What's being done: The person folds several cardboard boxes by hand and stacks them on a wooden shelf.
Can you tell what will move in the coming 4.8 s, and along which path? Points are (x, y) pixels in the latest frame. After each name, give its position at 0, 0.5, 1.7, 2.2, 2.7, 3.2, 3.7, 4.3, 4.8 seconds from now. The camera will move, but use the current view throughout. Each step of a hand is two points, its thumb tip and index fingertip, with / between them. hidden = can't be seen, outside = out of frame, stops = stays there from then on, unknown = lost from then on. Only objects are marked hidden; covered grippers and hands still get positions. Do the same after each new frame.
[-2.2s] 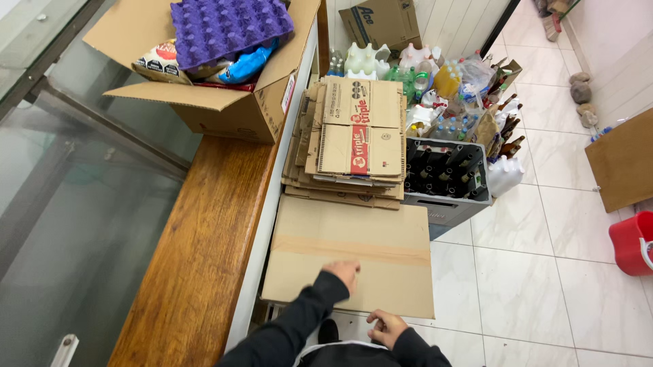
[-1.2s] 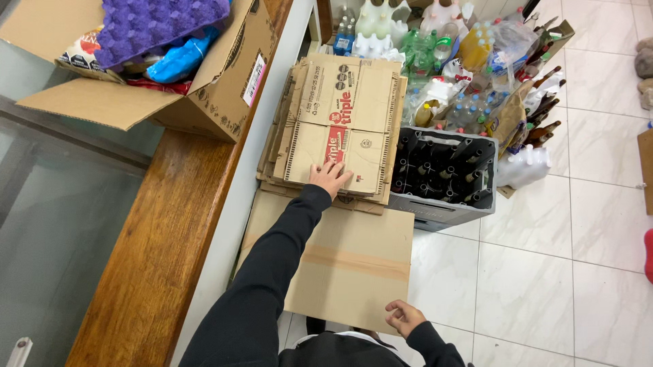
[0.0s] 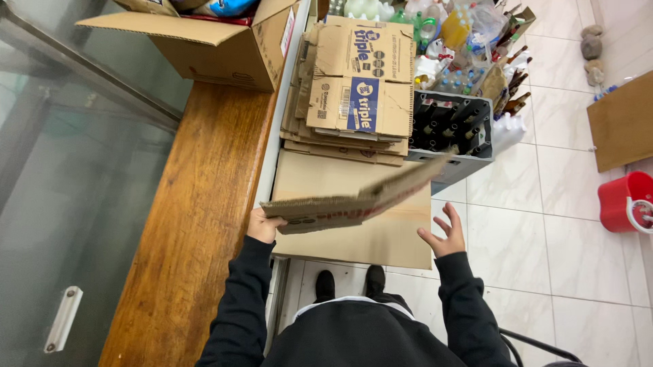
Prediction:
cardboard box with red 'triple' label: (359, 204) (370, 224) (386, 217) (378, 212) (369, 211) (365, 208) (363, 213) (367, 207) (367, 207)
left hand: (283, 218)/(286, 208) (305, 228)/(308, 209) (352, 203)/(329, 175) (345, 191)/(341, 190) (338, 237)/(334, 238) (340, 233)/(324, 211) (333, 185)/(342, 179) (333, 188)/(344, 164) (359, 193)/(353, 164)
right hand: (418, 230)/(448, 205) (410, 233)/(433, 222) (418, 269)/(423, 221) (426, 239)/(423, 239) (397, 174)/(394, 171) (419, 199)/(402, 178) (388, 272)/(400, 262) (377, 221)/(390, 229) (361, 197)/(385, 183)

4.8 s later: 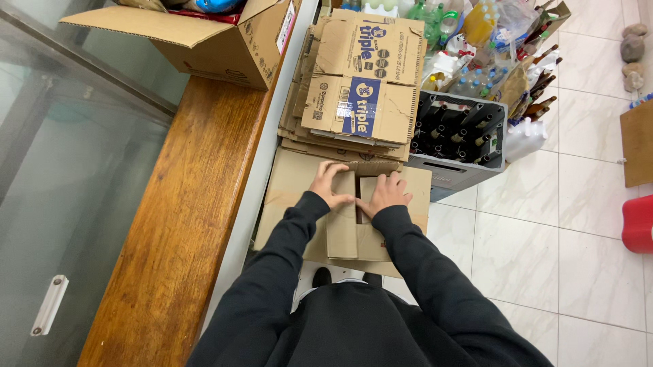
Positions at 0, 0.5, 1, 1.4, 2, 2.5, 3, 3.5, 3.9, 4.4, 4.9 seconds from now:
cardboard box with red 'triple' label: (359, 212) (364, 214) (367, 215) (367, 217) (368, 220) (366, 223) (364, 195) (364, 223) (362, 225) (361, 218) (357, 219)
left hand: (352, 197)/(348, 167) (347, 174)/(350, 170) (343, 181)/(345, 179) (340, 184)/(341, 180) (339, 213)/(346, 201) (350, 208)/(334, 180) (309, 197)/(322, 199) (335, 237)/(326, 224) (334, 214)/(326, 203) (333, 189)/(341, 179) (339, 187)/(338, 173)
right hand: (355, 201)/(381, 189) (373, 197)/(380, 179) (396, 199)/(396, 179) (401, 201)/(401, 179) (379, 201)/(396, 188) (372, 204)/(401, 197) (414, 204)/(409, 194) (372, 268)/(391, 230) (380, 268)/(395, 234) (385, 263)/(390, 261) (373, 255)/(380, 250)

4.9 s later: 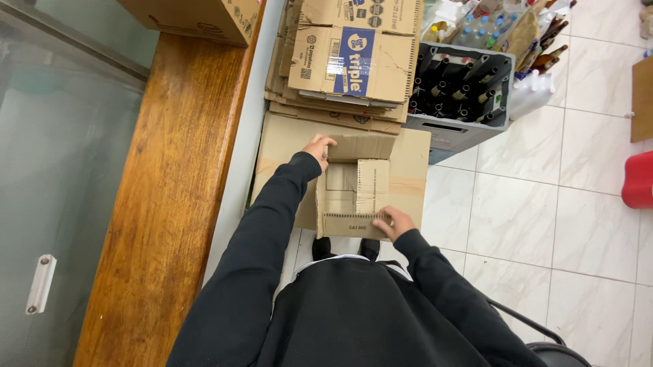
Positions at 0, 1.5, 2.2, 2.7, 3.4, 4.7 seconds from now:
cardboard box with red 'triple' label: (353, 189) (356, 196) (354, 197) (354, 196) (341, 197) (159, 60)
left hand: (332, 155)/(332, 141) (337, 170)/(324, 170) (342, 188)/(363, 177) (340, 189)/(333, 166) (317, 210)/(303, 195) (180, 80)/(168, 96)
right hand: (370, 224)/(378, 219) (374, 182)/(380, 164) (371, 184)/(377, 164) (357, 180)/(379, 162) (367, 207)/(374, 211) (345, 212)/(347, 208)

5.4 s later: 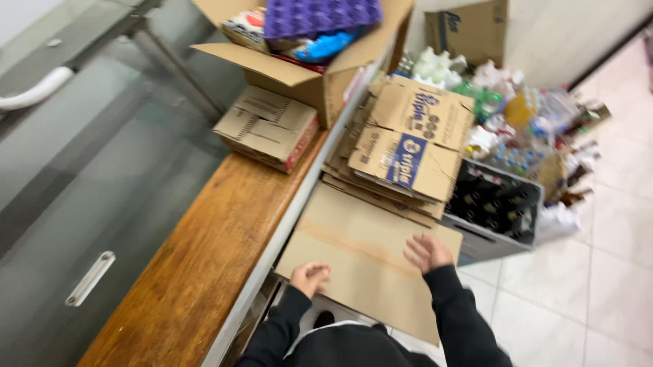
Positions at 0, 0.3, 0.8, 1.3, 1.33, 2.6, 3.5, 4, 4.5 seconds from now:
cardboard box with blue 'triple' label: (413, 139) (413, 139) (409, 136) (411, 157) (410, 158) (394, 272) (389, 255) (397, 257) (400, 264)
left hand: (330, 269)/(328, 263) (350, 316)/(353, 309) (336, 293)/(338, 287) (338, 289)/(343, 282) (338, 287)/(343, 280) (350, 258)/(332, 257) (341, 248)/(335, 237) (353, 263)/(347, 237) (367, 297)/(359, 247)
right hand: (420, 234)/(420, 235) (448, 200)/(453, 207) (434, 197)/(437, 197) (436, 212)/(434, 195) (437, 218)/(436, 198) (458, 293)/(468, 278) (422, 352)/(416, 295) (415, 283)/(438, 260) (415, 265)/(439, 248)

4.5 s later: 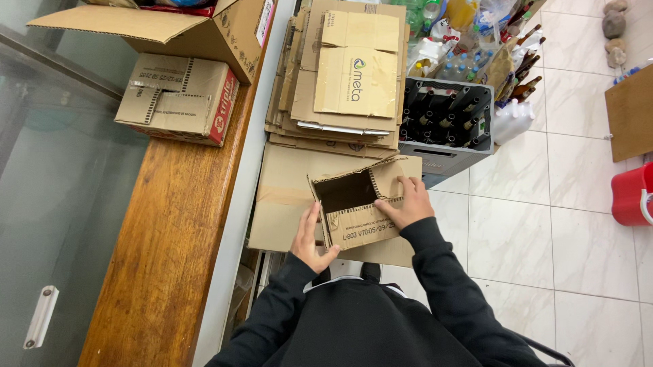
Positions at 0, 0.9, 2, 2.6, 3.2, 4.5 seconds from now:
cardboard box with blue 'triple' label: (359, 206) (359, 203) (358, 206) (360, 186) (357, 208) (360, 199)
left hand: (337, 247)/(316, 201) (346, 185)/(305, 153) (308, 200)/(304, 196) (303, 209)/(306, 189) (330, 226)/(311, 198) (348, 225)/(343, 198)
right hand: (377, 202)/(397, 179) (396, 173)/(404, 153) (375, 194)/(406, 175) (415, 187)/(408, 181) (373, 255)/(397, 210) (372, 191)/(387, 171)

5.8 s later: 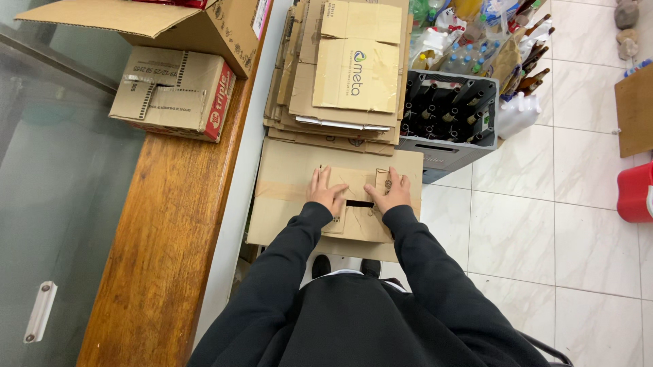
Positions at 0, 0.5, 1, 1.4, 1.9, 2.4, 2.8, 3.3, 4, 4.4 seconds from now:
cardboard box with blue 'triple' label: (359, 204) (356, 201) (356, 207) (356, 207) (355, 207) (352, 194) (335, 185) (232, 155) (141, 69) (130, 68)
left hand: (338, 193)/(348, 186) (383, 221)/(371, 205) (384, 213)/(370, 217) (360, 222)/(355, 210) (335, 214)/(315, 195) (310, 205)/(306, 181) (289, 205)/(288, 180) (171, 189)/(186, 169) (123, 108)/(84, 84) (112, 105)/(60, 89)
right hand: (365, 183)/(390, 167) (376, 186)/(395, 164) (363, 192)/(392, 177) (377, 195)/(406, 173) (367, 217)/(390, 204) (386, 194)/(390, 173) (378, 181)/(375, 161) (305, 194)/(289, 128) (187, 122)/(193, 71) (174, 117)/(179, 67)

